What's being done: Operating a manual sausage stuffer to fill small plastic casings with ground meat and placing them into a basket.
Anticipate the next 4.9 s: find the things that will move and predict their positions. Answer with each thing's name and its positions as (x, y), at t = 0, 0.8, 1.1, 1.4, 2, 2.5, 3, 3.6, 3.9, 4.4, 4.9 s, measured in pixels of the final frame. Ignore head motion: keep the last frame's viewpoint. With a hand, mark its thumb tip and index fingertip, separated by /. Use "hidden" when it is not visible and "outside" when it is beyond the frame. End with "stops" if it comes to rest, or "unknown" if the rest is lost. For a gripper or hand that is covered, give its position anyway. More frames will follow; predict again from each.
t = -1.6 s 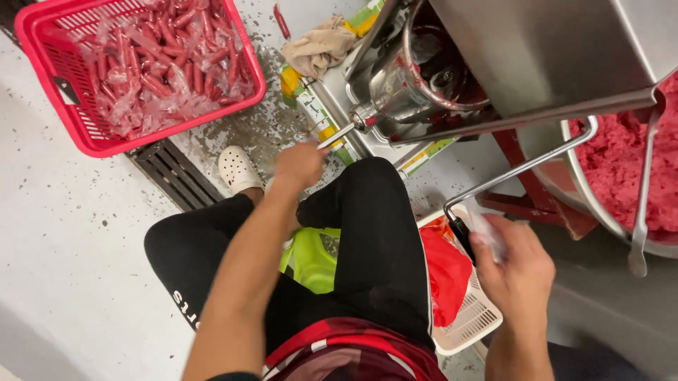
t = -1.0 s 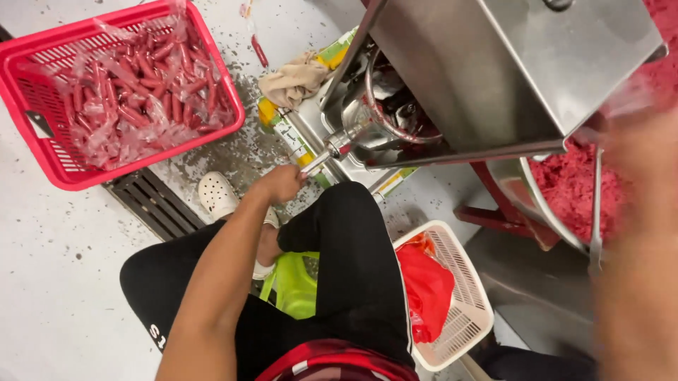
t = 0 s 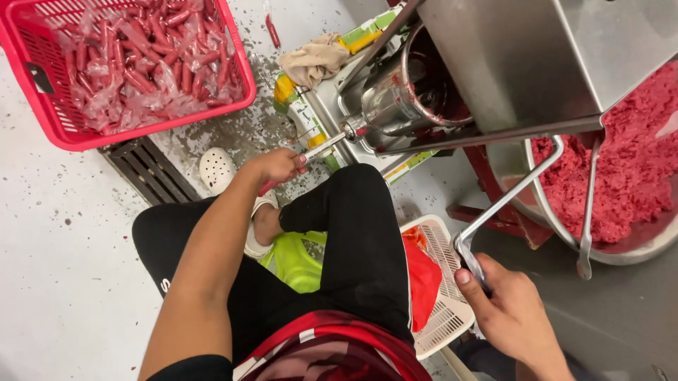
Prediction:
metal crank handle with black grip: (493, 210) (479, 181) (488, 167) (554, 149) stops
bunch of empty clear plastic casings: (471, 262) (445, 249) (474, 210) (456, 222) (345, 270) (343, 268) (399, 267) (423, 270) (500, 232) (481, 249) (501, 233)
plastic sausage casing: (278, 178) (281, 172) (258, 177) (148, 53) hidden hidden hidden hidden hidden hidden hidden
left hand: (307, 159)/(303, 174) (300, 161)/(287, 183) (292, 172)/(276, 183) (208, 96)/(180, 86) (340, 242)/(351, 210) (324, 234)/(333, 208) (281, 185)/(272, 179) (274, 179)/(268, 168) (279, 179)/(270, 179) (274, 180)/(270, 171) (289, 164)/(284, 170)
right hand: (461, 275)/(475, 290) (439, 213)/(442, 233) (518, 169)/(474, 178) (470, 206)/(461, 206) (343, 236)/(334, 251) (345, 241)/(334, 254) (409, 235)/(399, 248) (433, 243)/(420, 255) (510, 216)/(499, 226) (489, 229)/(477, 233) (510, 217)/(497, 219)

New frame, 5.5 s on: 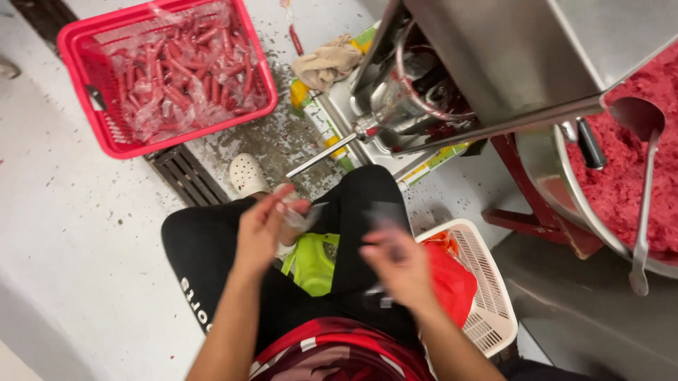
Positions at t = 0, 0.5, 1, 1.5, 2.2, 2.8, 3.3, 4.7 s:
bunch of empty clear plastic casings: (386, 249) (319, 267) (307, 284) (311, 276) (310, 277) (312, 286) (329, 247) (385, 232)
empty clear plastic casing: (299, 215) (274, 281) (275, 281) (283, 277) hidden hidden hidden hidden
plastic sausage casing: hidden hidden hidden hidden hidden hidden (303, 236) (279, 182)
left hand: (287, 205)/(296, 186) (263, 297)/(273, 289) (272, 292)/(279, 279) (195, 287)/(197, 283) (278, 290)/(273, 293) (285, 277)/(287, 240) (310, 232)/(311, 225) (288, 186)/(279, 180)
right hand: (364, 247)/(370, 236) (304, 276)/(306, 276) (301, 287)/(299, 282) (306, 285)/(305, 279) (314, 295)/(302, 285) (306, 265)/(304, 269) (316, 238)/(316, 234) (387, 206)/(377, 206)

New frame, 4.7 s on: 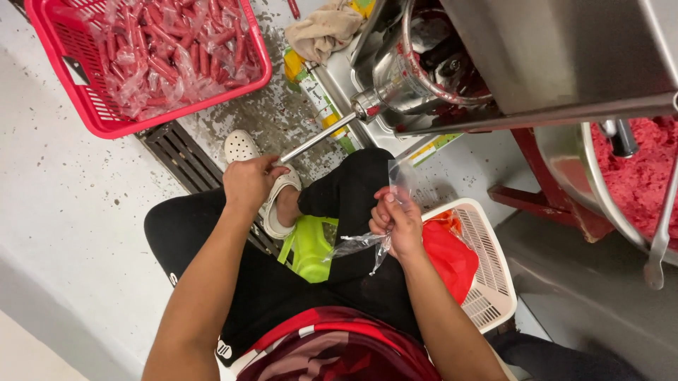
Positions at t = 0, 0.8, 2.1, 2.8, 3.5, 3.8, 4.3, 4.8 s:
metal crank handle with black grip: (620, 138) (590, 128) (675, 242) (552, 232) (513, 155) stops
bunch of empty clear plastic casings: (387, 222) (593, 146) outside (607, 289) (419, 256) (357, 272) (344, 272) (329, 279)
plastic sausage casing: (275, 165) (312, 141) (287, 165) (293, 156) (170, 80) hidden hidden hidden
plastic sausage casing: hidden hidden hidden hidden hidden hidden (317, 234) (301, 236)
left hand: (284, 169)/(275, 162) (306, 152)/(298, 151) (315, 147)/(317, 157) (305, 146)/(297, 165) (197, 109)/(163, 67) (350, 249)/(367, 208) (324, 245)/(338, 224) (306, 245)/(327, 223)
right hand: (389, 194)/(378, 194) (587, 130)/(603, 122) outside (518, 335)/(551, 345) (434, 222)/(407, 224) (361, 244)/(344, 252) (342, 247)/(318, 258) (329, 265)/(318, 282)

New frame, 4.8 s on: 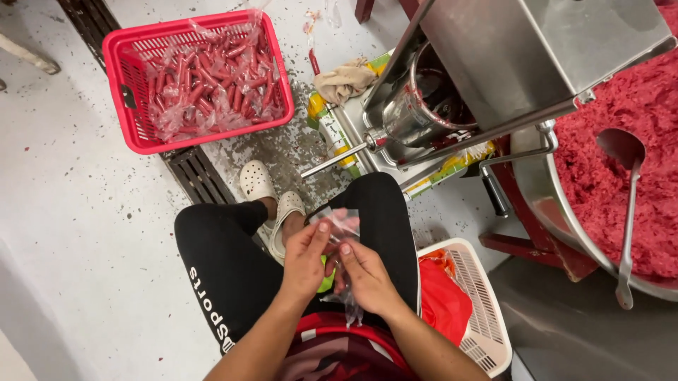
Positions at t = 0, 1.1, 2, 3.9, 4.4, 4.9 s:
metal crank handle with black grip: (494, 175) (494, 175) (494, 175) hidden hidden (479, 188)
bunch of empty clear plastic casings: (342, 259) (404, 260) (396, 267) hidden hidden hidden
plastic sausage casing: (322, 220) (295, 180) (319, 168) (305, 186) (307, 183) (297, 182)
left hand: (327, 224)/(344, 212) (300, 185)/(299, 174) (320, 179)/(311, 180) (329, 170)/(324, 182) (319, 181)/(318, 189) (303, 189)/(299, 190)
right hand: (343, 246)/(330, 266) (410, 217)/(394, 230) (406, 216)/(390, 232) unknown

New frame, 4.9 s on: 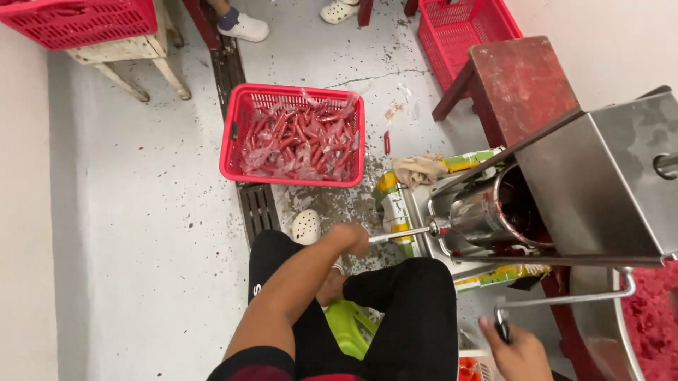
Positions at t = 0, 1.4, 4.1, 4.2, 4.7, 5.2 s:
metal crank handle with black grip: (540, 303) (542, 295) (646, 285) (642, 288) (648, 279) (589, 286)
plastic sausage casing: hidden (348, 235) (372, 237) (365, 239) (365, 241) (359, 237)
plastic sausage casing: hidden hidden (649, 328) (644, 328) (642, 326) (552, 337)
left hand: (362, 251)/(357, 251) (347, 233)/(341, 228) (387, 235)/(384, 245) (385, 235)/(384, 245) (381, 236)/(376, 246) (366, 245)/(361, 246)
right hand: (481, 317)/(499, 355) (422, 349)/(415, 355) (675, 279)/(661, 308) (665, 284)/(654, 308) (667, 263)/(655, 307) unknown

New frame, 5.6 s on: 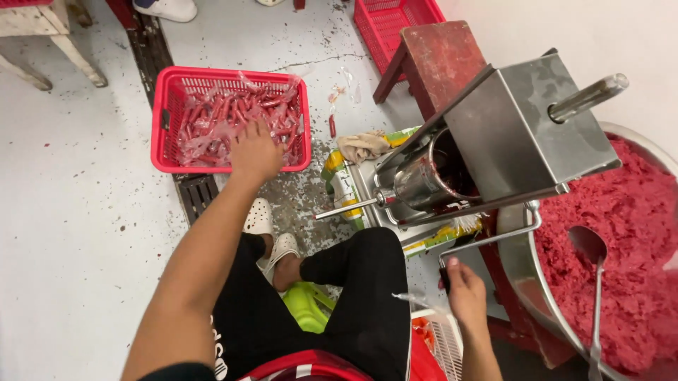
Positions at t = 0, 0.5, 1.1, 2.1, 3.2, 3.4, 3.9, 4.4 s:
metal crank handle with black grip: (471, 246) (478, 245) (478, 245) (478, 245) (606, 225) (546, 253) (496, 243) (499, 237)
plastic sausage casing: (424, 302) (408, 310) (382, 284) (299, 222) (358, 210) (349, 213) (314, 223) (311, 222)
left hand: (287, 152)/(265, 126) (419, 292)/(421, 261) (379, 267)/(388, 253) (296, 222)/(296, 215) (353, 214)/(349, 221) (351, 212)/(348, 222) (337, 216)/(336, 221) (320, 220)/(329, 224)
right hand: (452, 263)/(442, 279) (494, 285)/(436, 243) (388, 279)/(372, 284) (443, 306)/(441, 300) (612, 251)/(620, 258) (526, 247)/(539, 266) (473, 253)/(479, 270) (474, 248)/(481, 261)

